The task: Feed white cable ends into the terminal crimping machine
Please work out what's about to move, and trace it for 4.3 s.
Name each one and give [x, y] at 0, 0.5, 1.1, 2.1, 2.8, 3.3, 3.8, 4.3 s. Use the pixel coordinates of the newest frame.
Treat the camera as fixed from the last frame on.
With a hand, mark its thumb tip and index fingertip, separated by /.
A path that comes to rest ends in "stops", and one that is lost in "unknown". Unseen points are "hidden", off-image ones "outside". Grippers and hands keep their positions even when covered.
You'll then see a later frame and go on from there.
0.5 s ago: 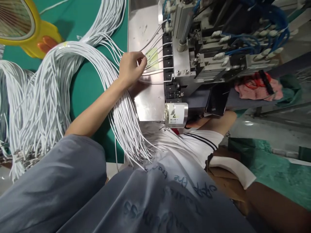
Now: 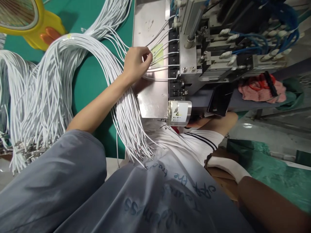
single white cable: hidden hidden [142, 121] [188, 85] [188, 88] [187, 88] [187, 92] [187, 92]
left hand: [152, 51]/[151, 61] [151, 32]/[152, 48] [193, 44]/[191, 61] [185, 85]/[190, 89] [187, 89]/[190, 93] [182, 90]/[185, 94] [176, 95]/[179, 96] [174, 96]/[188, 93]

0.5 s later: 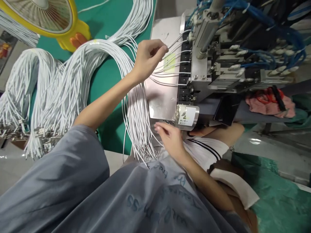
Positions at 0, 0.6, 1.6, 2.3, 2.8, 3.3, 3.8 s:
single white cable: hidden [150, 121] [198, 91] [198, 93] [197, 94] [195, 98] [195, 99]
left hand: [169, 44]/[168, 57] [207, 56]/[203, 70] [195, 91]/[199, 95] [196, 94]/[199, 99] [192, 95]/[194, 99] [184, 100]/[187, 102] [182, 100]/[196, 99]

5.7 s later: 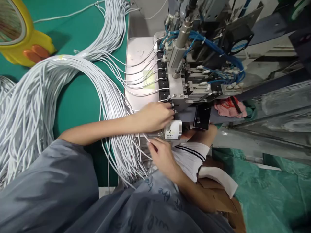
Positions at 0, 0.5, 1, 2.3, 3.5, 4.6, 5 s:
single white cable: [170, 109] [157, 93] stops
single white cable: [147, 138] [183, 112] [181, 112] [180, 111] [170, 112] [160, 101] [160, 101]
left hand: [172, 116]/[169, 118] [180, 114]/[182, 116] [178, 114]/[177, 118] [166, 116]/[171, 117] [161, 115]/[160, 117] [179, 119]/[179, 124] [180, 119]/[185, 119]
right hand: [150, 142]/[148, 147] [180, 114]/[180, 111] [180, 114]/[177, 114] [180, 111]/[178, 114] [186, 109]/[184, 115] [183, 122]/[185, 120] [187, 119]/[183, 120]

